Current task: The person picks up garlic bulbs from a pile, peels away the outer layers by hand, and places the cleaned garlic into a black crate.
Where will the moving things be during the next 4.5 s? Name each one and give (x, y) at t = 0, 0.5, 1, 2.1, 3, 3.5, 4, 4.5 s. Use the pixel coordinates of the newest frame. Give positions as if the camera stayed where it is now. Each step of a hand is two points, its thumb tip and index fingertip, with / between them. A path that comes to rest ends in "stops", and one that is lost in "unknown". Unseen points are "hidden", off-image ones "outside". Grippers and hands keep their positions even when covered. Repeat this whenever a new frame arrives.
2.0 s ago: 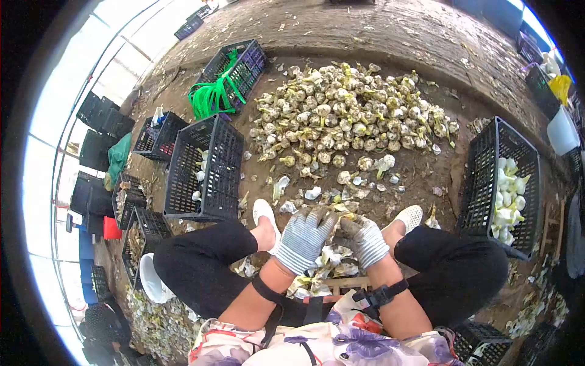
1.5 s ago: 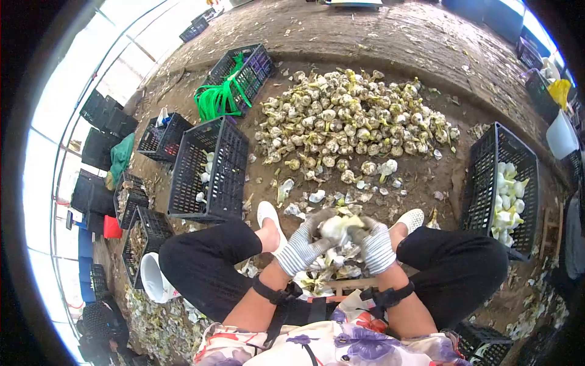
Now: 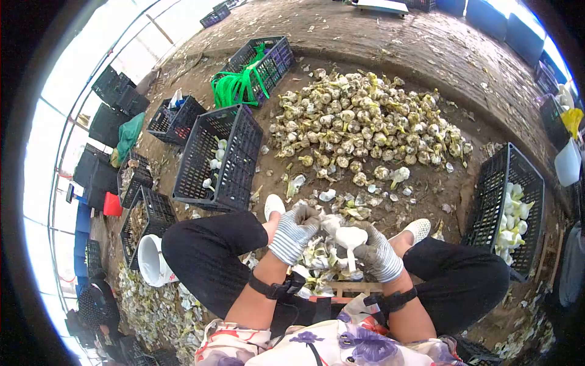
garlic bulb: (350, 238) (360, 235) (341, 222) hidden hidden hidden hidden hidden
garlic bulb: (343, 162) (343, 162) (343, 162) (351, 187) (353, 233) (354, 235) (304, 213) (338, 233)
left hand: (320, 221)/(322, 218) (345, 223)/(340, 207) (344, 233)/(346, 208) (346, 194)/(341, 186) (356, 244)/(353, 218) (364, 232)/(352, 214) (288, 196)/(314, 193) (328, 236)/(326, 229)
right hand: (352, 248)/(347, 227) (381, 215)/(354, 220) (356, 215)/(347, 211) (369, 211)/(375, 201) (364, 234)/(362, 223) (357, 230)/(355, 223) (344, 249)/(346, 234) (338, 241)/(343, 227)

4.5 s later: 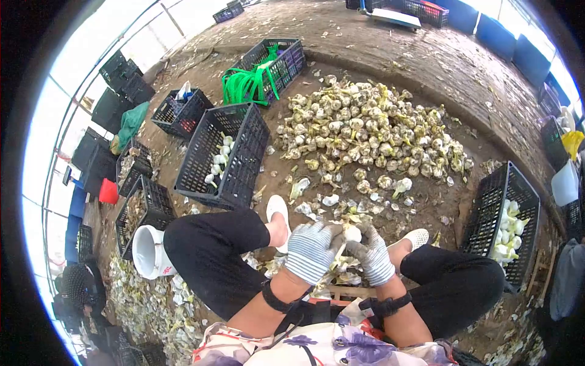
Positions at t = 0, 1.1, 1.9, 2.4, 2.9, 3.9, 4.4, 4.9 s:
garlic bulb: (351, 235) (362, 224) hidden hidden hidden hidden hidden hidden
garlic bulb: (360, 174) (360, 174) (360, 174) (361, 178) (371, 233) (354, 232) (348, 232) (356, 244)
left hand: (340, 238)/(338, 231) (340, 246)/(334, 217) (363, 178)/(348, 170) (365, 185)/(360, 170) (375, 243)/(373, 216) (358, 226)/(354, 216) (359, 252)/(350, 212) (345, 240)/(346, 234)
right hand: (348, 244)/(352, 231) (366, 238)/(354, 229) (371, 224)/(365, 221) (377, 219)/(381, 213) (383, 221)/(381, 218) (360, 237)/(360, 230) (342, 247)/(342, 225) (352, 254)/(355, 237)

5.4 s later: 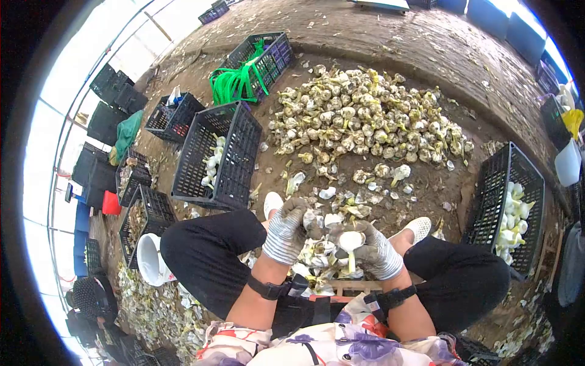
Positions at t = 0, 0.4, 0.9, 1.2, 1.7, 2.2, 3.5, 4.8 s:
garlic bulb: (350, 241) (346, 233) (351, 242) (364, 234) (362, 239) (368, 239) hidden hidden
left hand: (305, 209)/(309, 208) (341, 242)/(341, 225) (310, 214)/(312, 212) (324, 240)/(318, 223) (351, 244)/(350, 234) (370, 255)/(371, 234) (361, 145)/(344, 137) (360, 238)/(356, 211)
right hand: (353, 252)/(348, 226) (340, 245)/(343, 226) (352, 255)/(347, 229) (372, 240)/(359, 216) (382, 227)/(357, 224) (389, 221)/(352, 218) (374, 212)/(369, 210) (364, 228)/(360, 223)

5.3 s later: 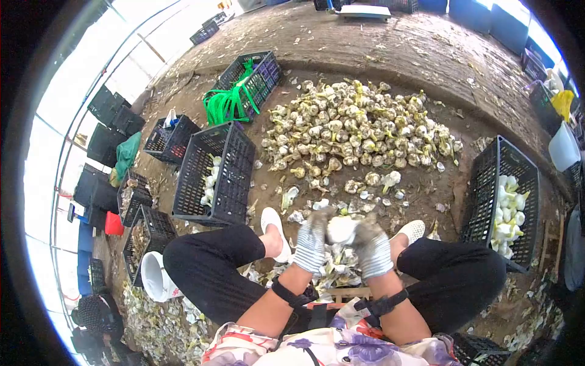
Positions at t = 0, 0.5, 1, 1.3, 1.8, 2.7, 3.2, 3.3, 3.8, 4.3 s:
garlic bulb: (341, 230) (342, 229) (310, 223) (321, 230) (353, 239) (342, 235) (343, 233) (342, 233) (352, 221) (209, 152)
left hand: (323, 213)/(329, 209) (348, 229)/(342, 216) (303, 204)/(313, 206) (295, 225)/(319, 213) (342, 244)/(342, 233) (338, 237)/(335, 226) (311, 244)/(300, 222) (324, 248)/(317, 213) (331, 235)/(330, 210) (303, 168)/(299, 160)
right hand: (362, 221)/(357, 216) (343, 243)/(340, 235) (383, 222)/(373, 214) (320, 252)/(327, 224) (343, 250)/(348, 230) (340, 247)/(337, 233) (342, 247)/(335, 239) (343, 249)/(333, 241) (351, 236)/(344, 236) (344, 236)/(341, 229)

